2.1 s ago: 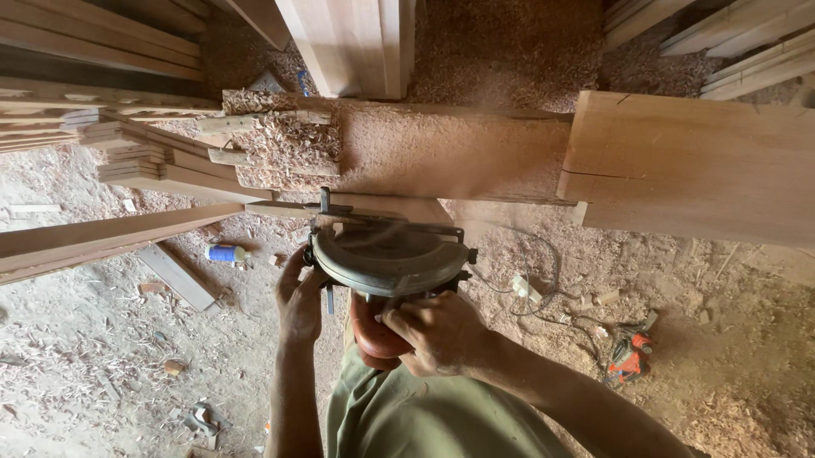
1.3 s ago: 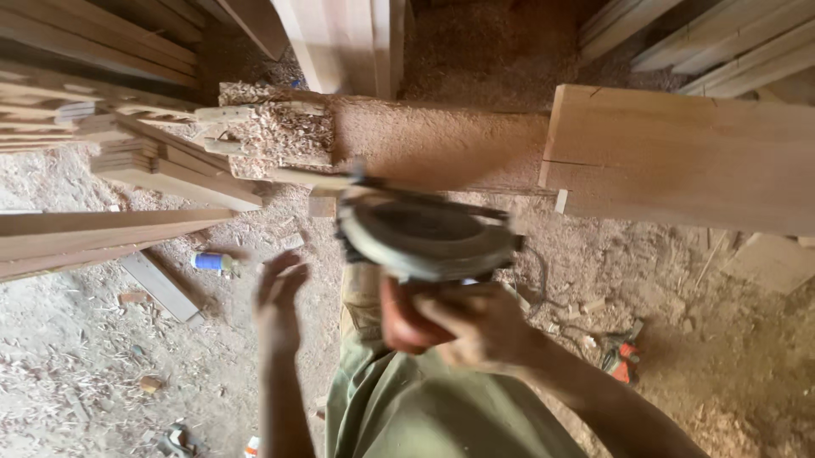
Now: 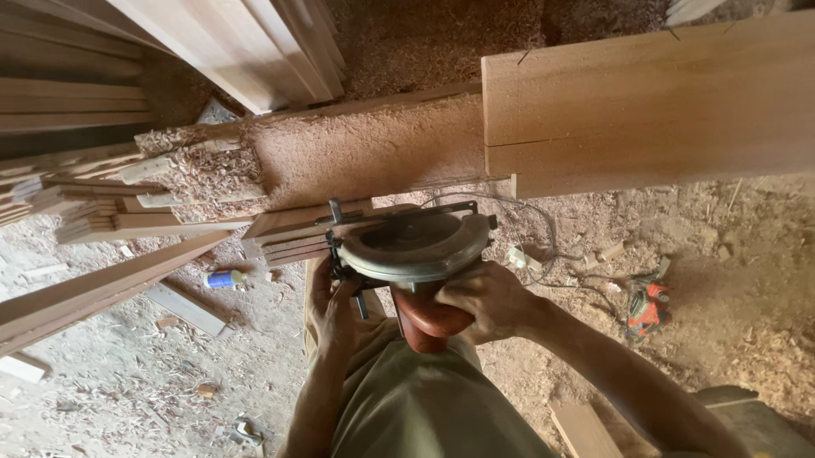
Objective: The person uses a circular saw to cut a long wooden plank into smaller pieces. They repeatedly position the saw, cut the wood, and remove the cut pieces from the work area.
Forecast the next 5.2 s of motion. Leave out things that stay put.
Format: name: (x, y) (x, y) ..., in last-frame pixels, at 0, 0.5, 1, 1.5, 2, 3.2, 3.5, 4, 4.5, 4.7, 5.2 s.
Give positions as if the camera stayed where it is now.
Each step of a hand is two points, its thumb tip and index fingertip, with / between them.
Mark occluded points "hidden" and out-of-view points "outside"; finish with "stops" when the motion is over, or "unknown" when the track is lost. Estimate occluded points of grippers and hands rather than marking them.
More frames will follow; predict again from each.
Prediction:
circular saw with red handle: (414, 261) (397, 261) (379, 260) (340, 272) (327, 279) (587, 362) (610, 391) (599, 397) (534, 393) (491, 410) (440, 446)
wooden panel with grooved end: (306, 233) (306, 233) (306, 233) (306, 233) (306, 233) (306, 233) (341, 223) (301, 332) (238, 317) (212, 292) (167, 253)
left hand: (353, 278)/(340, 253) (338, 276)/(322, 251) (322, 280)/(307, 256) (280, 293)/(265, 268) (268, 294)/(254, 270) (348, 203)/(345, 163) (334, 219)/(339, 184) (261, 349)/(254, 309) (237, 322)/(221, 294) (224, 299)/(206, 274) (164, 248)/(166, 228)
right hand: (450, 322)/(440, 301) (440, 310)/(434, 303) (423, 308)/(410, 299) (386, 327)/(367, 313) (362, 331)/(347, 322) (552, 387)/(554, 369) (566, 416)/(577, 382) (557, 418)/(574, 372) (496, 415)/(509, 370) (457, 425)/(468, 384) (406, 447)/(428, 412)

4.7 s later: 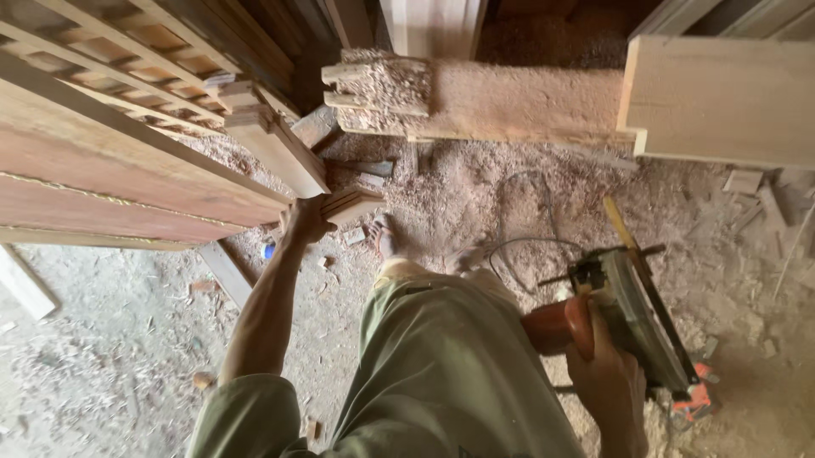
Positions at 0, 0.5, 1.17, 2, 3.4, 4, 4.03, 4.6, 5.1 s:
circular saw with red handle: (614, 324) (548, 368) (533, 369) (555, 379) (547, 380) (544, 382) (547, 382) (585, 404) (622, 430)
wooden panel with grooved end: (344, 206) (303, 181) (307, 201) (306, 215) (328, 209) (290, 162) stops
left hand: (335, 229)/(328, 203) (289, 183)/(296, 169) (275, 209)/(287, 196) (248, 251)/(245, 238) (304, 222)/(301, 212) (326, 184)/(324, 166) (337, 188)/(339, 175) (541, 174)/(539, 178) (602, 123)/(597, 124)
right hand: (572, 343)/(591, 300) (506, 372)/(535, 339) (492, 372)/(531, 352) (518, 385)/(552, 363) (504, 382)/(536, 365) (499, 388)/(532, 367) (500, 388)/(532, 368) (552, 403)/(574, 383) (616, 408)/(637, 399)

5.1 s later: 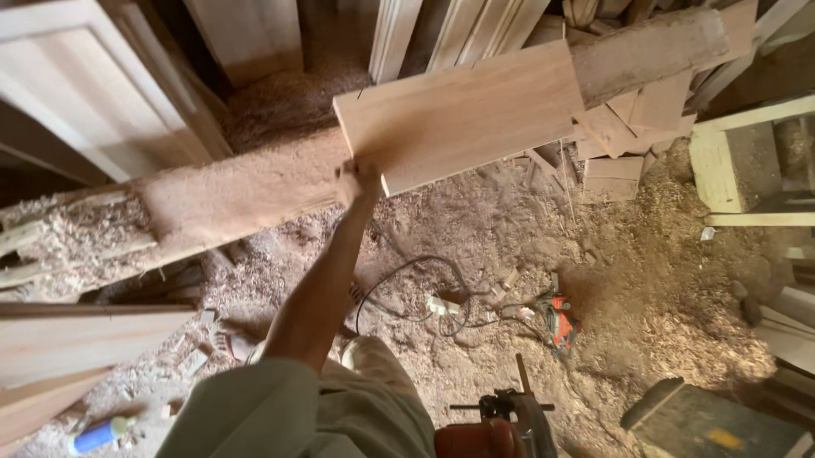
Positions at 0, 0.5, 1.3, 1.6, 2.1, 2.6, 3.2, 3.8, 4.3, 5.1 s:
circular saw with red handle: (509, 430) (511, 400) (518, 400) (523, 396) (521, 370) (486, 342) (471, 323) (318, 296) (293, 285) (260, 297)
wide notched wooden board: (461, 117) (453, 113) (455, 137) (441, 272) (313, 328) (210, 324) (198, 304) (181, 291) stops
left hand: (372, 163)/(370, 164) (370, 190)/(358, 189) (376, 224)/(376, 215) (368, 306)/(372, 302) (328, 345)/(319, 347) (221, 329)/(221, 331) (195, 279)/(177, 300) (225, 299)/(210, 292) (246, 314)/(217, 299) (216, 328)/(205, 311)
right hand: (497, 414)/(509, 392) (487, 402)/(501, 382) (497, 400)/(513, 380) (506, 388)/(519, 370) (502, 373)/(515, 345) (465, 359)/(467, 327) (462, 337)/(461, 315) (348, 319)/(329, 305) (316, 318)/(302, 309) (271, 335)/(258, 327)

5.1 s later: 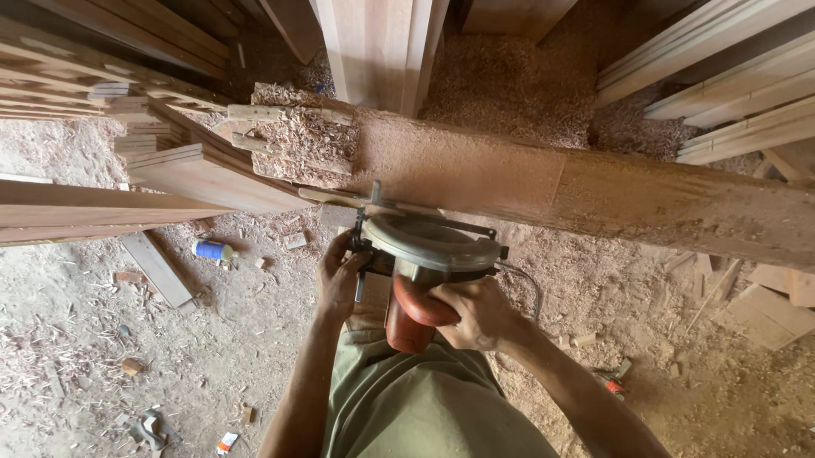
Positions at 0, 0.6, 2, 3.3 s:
circular saw with red handle: (424, 261) (387, 253) (329, 260) (426, 272)
left hand: (364, 254)/(359, 230) (323, 245)/(319, 227) (236, 267)/(245, 245) (364, 265)/(356, 240)
right hand: (432, 313)/(428, 302) (385, 311)/(382, 294) (334, 314)/(328, 312) (450, 331)/(439, 311)

